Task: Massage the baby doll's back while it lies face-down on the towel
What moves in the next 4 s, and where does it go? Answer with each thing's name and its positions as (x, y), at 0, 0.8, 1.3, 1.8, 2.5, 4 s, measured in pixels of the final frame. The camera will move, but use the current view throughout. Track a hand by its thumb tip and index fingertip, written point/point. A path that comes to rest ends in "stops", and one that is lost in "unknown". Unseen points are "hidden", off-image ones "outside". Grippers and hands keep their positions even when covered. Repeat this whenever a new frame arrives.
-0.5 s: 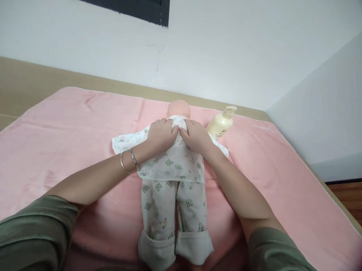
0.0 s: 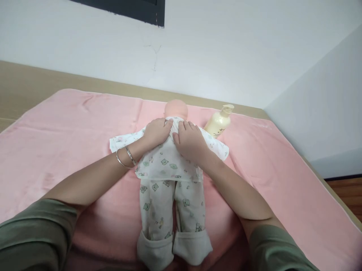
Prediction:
left hand: (171, 118)/(169, 128) (171, 121)/(168, 127) (168, 124)/(167, 115) (168, 125)/(169, 118) (168, 124)/(170, 119) (206, 95)/(212, 105)
right hand: (175, 131)/(178, 126) (176, 130)/(175, 120) (182, 125)/(177, 112) (178, 128)/(175, 114) (185, 124)/(180, 117) (222, 102)/(216, 110)

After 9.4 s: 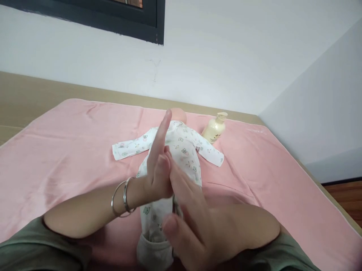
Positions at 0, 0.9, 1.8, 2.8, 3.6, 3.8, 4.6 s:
left hand: (165, 157)/(172, 117) (170, 131)/(173, 125) (165, 130)/(169, 126) (167, 132)/(165, 120) (172, 134)/(174, 135) (174, 137)/(176, 139) (169, 130)/(170, 131)
right hand: (161, 230)/(175, 145) (176, 135)/(170, 125) (170, 146)/(164, 134) (174, 141)/(174, 129) (179, 134)/(178, 131) (180, 132)/(184, 126) (175, 139)/(177, 130)

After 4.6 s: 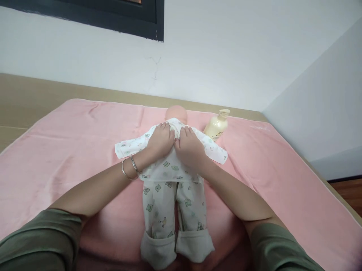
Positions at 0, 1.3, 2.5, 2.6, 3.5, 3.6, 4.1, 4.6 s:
left hand: (170, 128)/(172, 129) (173, 132)/(175, 127) (171, 130)/(172, 131) (177, 136)/(177, 132) (172, 133)/(175, 125) (170, 130)/(171, 123) stops
right hand: (177, 137)/(179, 128) (179, 131)/(180, 123) (177, 134)/(180, 125) (180, 129)/(182, 124) (179, 129)/(181, 124) stops

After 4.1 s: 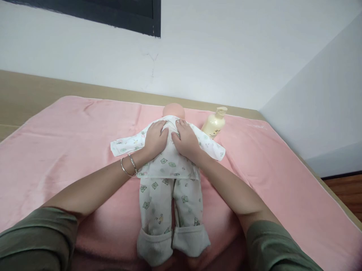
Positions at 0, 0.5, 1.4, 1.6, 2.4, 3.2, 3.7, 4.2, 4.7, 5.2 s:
left hand: (166, 128)/(168, 121) (167, 128)/(168, 121) (166, 124)/(168, 129) (171, 131)/(171, 128) (174, 137)/(177, 130) (169, 128)/(174, 127) (172, 136)/(175, 126) (166, 128)/(170, 123) (169, 128)/(169, 121) (168, 128)/(169, 129)
right hand: (174, 132)/(175, 122) (175, 131)/(176, 120) (170, 141)/(171, 128) (175, 130)/(178, 120) (179, 127)/(181, 120) (174, 136)/(177, 126) (177, 128)/(179, 120) (175, 131)/(173, 123) (177, 131)/(179, 121) (175, 129)/(179, 126)

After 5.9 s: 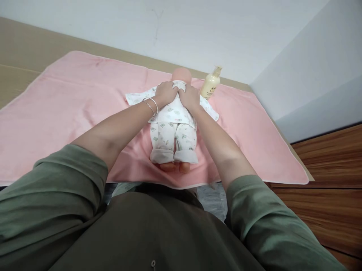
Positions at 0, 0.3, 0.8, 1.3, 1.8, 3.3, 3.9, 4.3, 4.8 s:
left hand: (176, 87)/(175, 90) (174, 85)/(175, 89) (175, 89)/(176, 88) (175, 88)/(176, 86) (179, 90)/(178, 92) (176, 86)/(175, 85) (177, 86)/(176, 85) (179, 91)/(180, 86) (180, 94)/(180, 92)
right hand: (181, 87)/(184, 88) (181, 84)/(184, 86) (183, 89)/(184, 89) (179, 95)/(183, 87) (183, 91)/(183, 88) (181, 90)/(185, 83) (181, 90)/(185, 82) (183, 89)/(185, 83) (184, 87)/(187, 85)

